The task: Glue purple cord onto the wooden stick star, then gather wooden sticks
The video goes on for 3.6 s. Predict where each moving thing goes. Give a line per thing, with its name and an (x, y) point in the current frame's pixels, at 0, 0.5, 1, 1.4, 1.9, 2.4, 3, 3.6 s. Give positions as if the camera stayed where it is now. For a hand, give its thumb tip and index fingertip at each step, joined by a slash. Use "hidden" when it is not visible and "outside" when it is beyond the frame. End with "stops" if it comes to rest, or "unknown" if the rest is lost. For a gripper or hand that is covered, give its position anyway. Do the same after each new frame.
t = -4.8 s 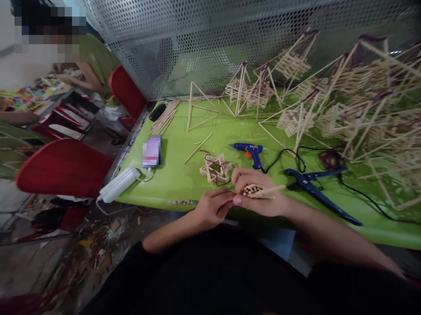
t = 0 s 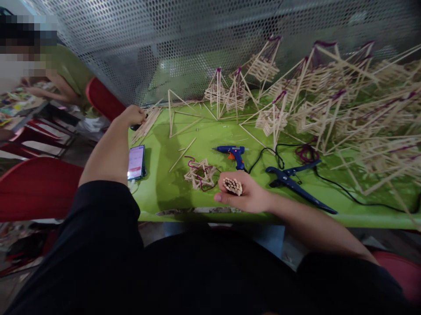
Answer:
left hand: (153, 101)/(151, 95) (157, 126)/(147, 121) unknown
right hand: (215, 202)/(233, 197) (214, 199)/(232, 196) (213, 198)/(231, 196) (212, 201)/(231, 198) (210, 201)/(228, 199) (210, 200)/(229, 200) (209, 202)/(228, 199) (212, 215)/(223, 194)

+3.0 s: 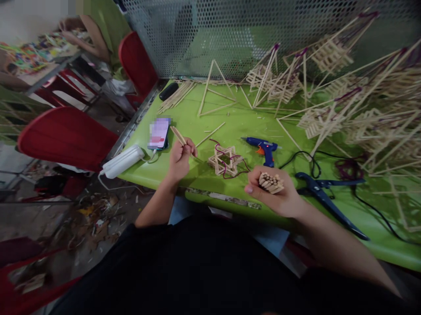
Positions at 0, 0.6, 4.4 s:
thick bundle of wooden sticks: (270, 183) (279, 181) (285, 176)
left hand: (190, 145)/(192, 148) (217, 181)/(222, 188) (189, 103)/(177, 97)
right hand: (241, 190)/(260, 192) (244, 204)/(256, 186) (255, 193)/(267, 191)

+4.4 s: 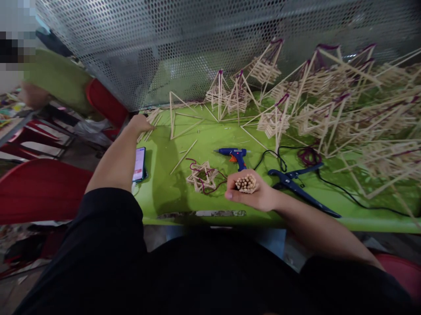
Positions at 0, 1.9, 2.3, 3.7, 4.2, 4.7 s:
thick bundle of wooden sticks: (246, 184) (239, 184) (246, 194) (243, 191) (247, 180) (245, 176)
left hand: (163, 129)/(150, 126) (135, 113)/(139, 123) (215, 213)/(214, 207) (154, 127)/(148, 127) unknown
right hand: (223, 207)/(236, 201) (221, 203)/(233, 199) (225, 233)/(223, 202) (216, 196)/(224, 200) (220, 188)/(230, 191) (220, 187)/(228, 186)

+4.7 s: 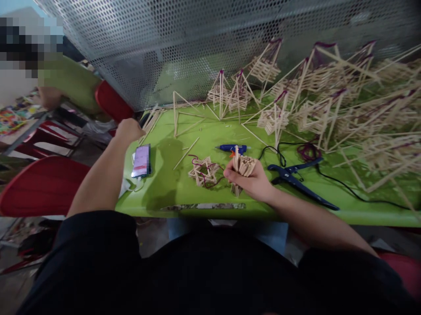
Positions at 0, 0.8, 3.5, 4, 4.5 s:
thick bundle of wooden sticks: (243, 167) (243, 175) (251, 187) (257, 182) (264, 183)
loose bunch of wooden sticks: (151, 125) (151, 125) hidden (131, 103) (151, 124)
left hand: (144, 131)/(140, 130) (228, 198)/(228, 201) unknown
right hand: (220, 177)/(228, 177) (217, 197)/(228, 189) (220, 193)/(231, 188) (219, 190)/(231, 189) (221, 187)/(231, 189)

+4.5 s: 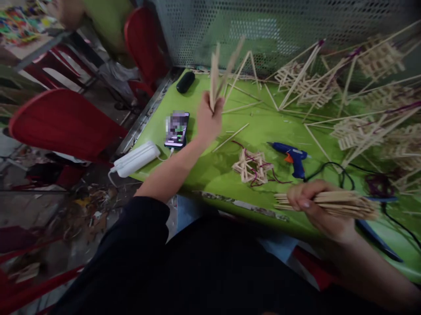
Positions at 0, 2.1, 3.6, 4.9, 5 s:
thick bundle of wooden sticks: (327, 204) (203, 90) stops
loose bunch of wooden sticks: (216, 88) (195, 103) (295, 167) (286, 171) (284, 171)
left hand: (222, 97)/(215, 100) (208, 93)/(205, 118) (267, 163)/(265, 166) (263, 170)/(257, 174) (259, 169)/(257, 173)
right hand: (298, 200)/(303, 204) (188, 55)/(190, 67) (273, 163)/(276, 179) unknown

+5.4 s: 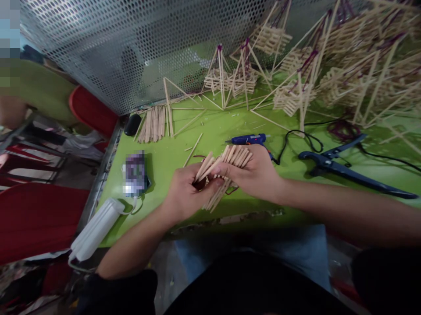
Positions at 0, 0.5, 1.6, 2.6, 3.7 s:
left hand: (219, 178)/(216, 182) (222, 174)/(223, 178) (229, 181)/(223, 184) (210, 165)/(205, 179) (222, 182)/(223, 186)
right hand: (202, 173)/(218, 175) (204, 168)/(223, 175) (203, 174)/(219, 174) (206, 166)/(215, 169) (212, 155)/(222, 168)

